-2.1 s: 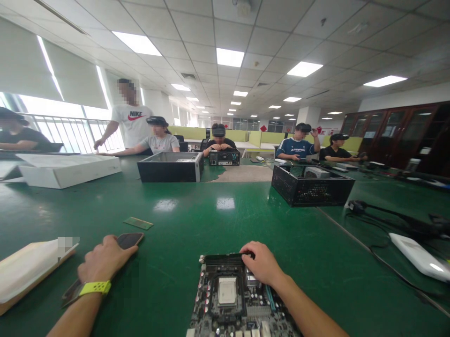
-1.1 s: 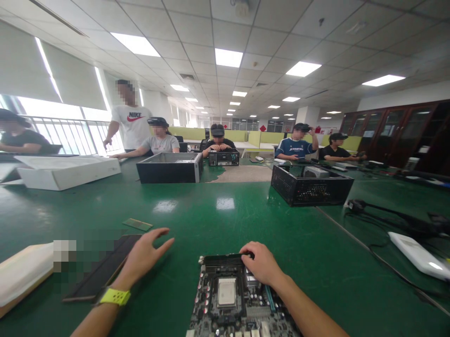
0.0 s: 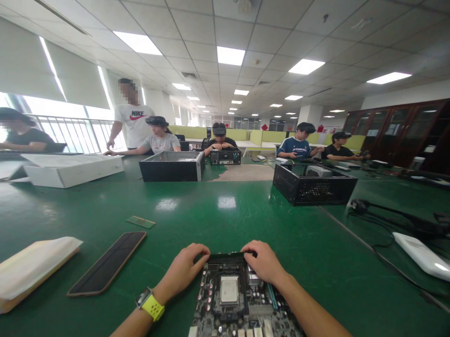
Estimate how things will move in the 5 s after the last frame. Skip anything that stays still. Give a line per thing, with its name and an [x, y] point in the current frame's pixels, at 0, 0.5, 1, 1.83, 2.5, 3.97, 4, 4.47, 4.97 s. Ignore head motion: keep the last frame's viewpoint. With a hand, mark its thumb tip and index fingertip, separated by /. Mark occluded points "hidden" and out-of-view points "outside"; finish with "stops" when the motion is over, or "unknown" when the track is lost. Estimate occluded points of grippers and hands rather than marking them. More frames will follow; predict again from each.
computer motherboard: [240, 296] [241, 296] [241, 296] [241, 297] [316, 225] [320, 221] [320, 221] [314, 230] [239, 303]
left hand: [209, 255]/[210, 258] [209, 255]/[210, 259] [210, 255]/[211, 258] [200, 244]/[202, 242] [197, 245]/[199, 244] [199, 247]/[200, 247] [198, 247]/[200, 246] [200, 247]/[202, 247] [214, 274]/[218, 252]
right hand: [247, 254]/[241, 255] [247, 253]/[242, 255] [247, 253]/[242, 254] [191, 321]/[192, 300] [296, 233]/[298, 227] [301, 231]/[303, 224] [301, 231]/[303, 224] [286, 240]/[287, 237] unknown

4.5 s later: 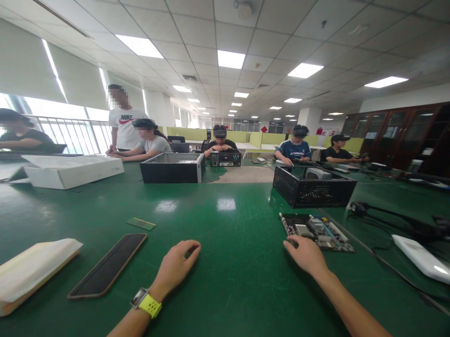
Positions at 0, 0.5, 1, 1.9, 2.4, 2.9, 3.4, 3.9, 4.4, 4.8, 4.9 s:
computer motherboard: [314, 232] [239, 306] [237, 310] stops
left hand: [200, 249]/[202, 249] [215, 276]/[219, 254] [205, 274]/[208, 273] [204, 273]/[206, 273] stops

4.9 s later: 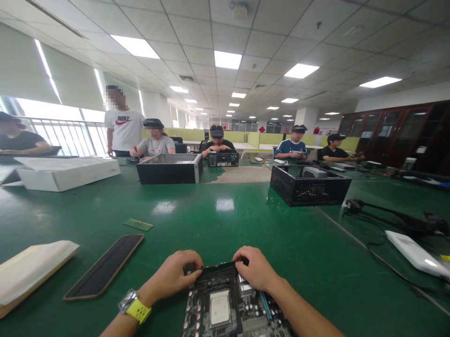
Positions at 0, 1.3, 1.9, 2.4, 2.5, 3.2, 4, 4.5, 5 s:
computer motherboard: [233, 307] hidden [297, 245] [314, 236] [310, 242] [240, 298] stops
left hand: [200, 271]/[201, 273] [201, 258]/[200, 258] [199, 258]/[200, 255] [204, 261]/[205, 259] [206, 262]/[207, 260] [209, 267]/[210, 262] [208, 260]/[210, 263] stops

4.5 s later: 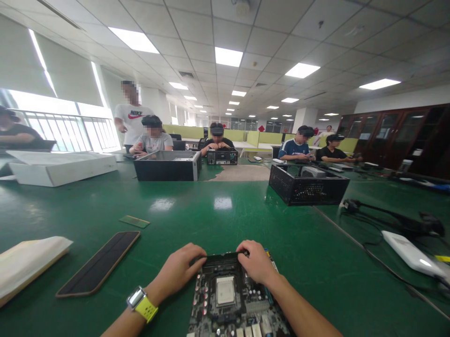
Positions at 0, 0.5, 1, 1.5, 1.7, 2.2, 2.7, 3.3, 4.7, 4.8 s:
computer motherboard: [237, 295] [237, 294] [237, 294] [237, 295] [237, 294] [238, 293] [255, 274] [310, 219] [239, 294] [238, 296]
left hand: [205, 259]/[207, 261] [203, 259]/[206, 261] [203, 259]/[205, 262] [204, 261]/[205, 262] [203, 260]/[205, 262] [202, 254]/[203, 252] [197, 248]/[198, 249] [198, 251]/[199, 251] [208, 270]/[210, 260] [208, 269]/[209, 262]
right hand: [242, 256]/[237, 256] [243, 254]/[238, 256] [243, 255]/[237, 256] [242, 256]/[237, 256] [242, 255]/[237, 256] [216, 276]/[215, 269] [210, 311]/[211, 284] [299, 231]/[300, 224] [214, 292]/[216, 286] [233, 260]/[231, 254]

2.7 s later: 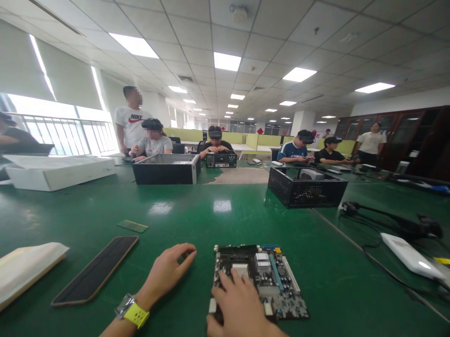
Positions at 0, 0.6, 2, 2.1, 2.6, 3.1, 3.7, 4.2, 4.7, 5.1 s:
computer motherboard: [255, 279] [310, 222] [239, 300] stops
left hand: [196, 253]/[197, 254] [197, 256]/[198, 256] [207, 276]/[209, 265] [207, 274]/[209, 267] [206, 266]/[208, 267] [204, 265]/[206, 266] stops
right hand: [210, 318]/[211, 290] [299, 235]/[300, 227] [213, 298]/[216, 292] [233, 265]/[230, 259] [242, 260]/[239, 262] stops

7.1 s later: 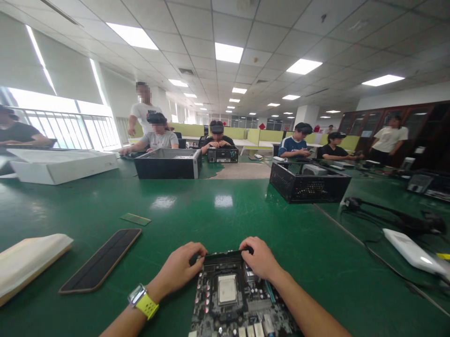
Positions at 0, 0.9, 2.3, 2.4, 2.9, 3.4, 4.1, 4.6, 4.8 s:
computer motherboard: [238, 293] [232, 266] [232, 266] [232, 265] [232, 266] [232, 265] [231, 266] [233, 264] [236, 264]
left hand: [203, 258]/[206, 260] [208, 242]/[207, 242] [206, 238]/[209, 238] [207, 238]/[209, 238] [207, 238]/[209, 238] [207, 238]/[209, 239] [207, 238]/[210, 239] [203, 234]/[205, 230] [196, 232]/[197, 228]
right hand: [246, 253]/[241, 254] [240, 235]/[237, 235] [240, 234]/[234, 234] [240, 234]/[234, 234] [240, 234]/[234, 235] [242, 233]/[236, 234] [241, 235]/[235, 236] [194, 275]/[204, 251] [185, 306]/[194, 267]

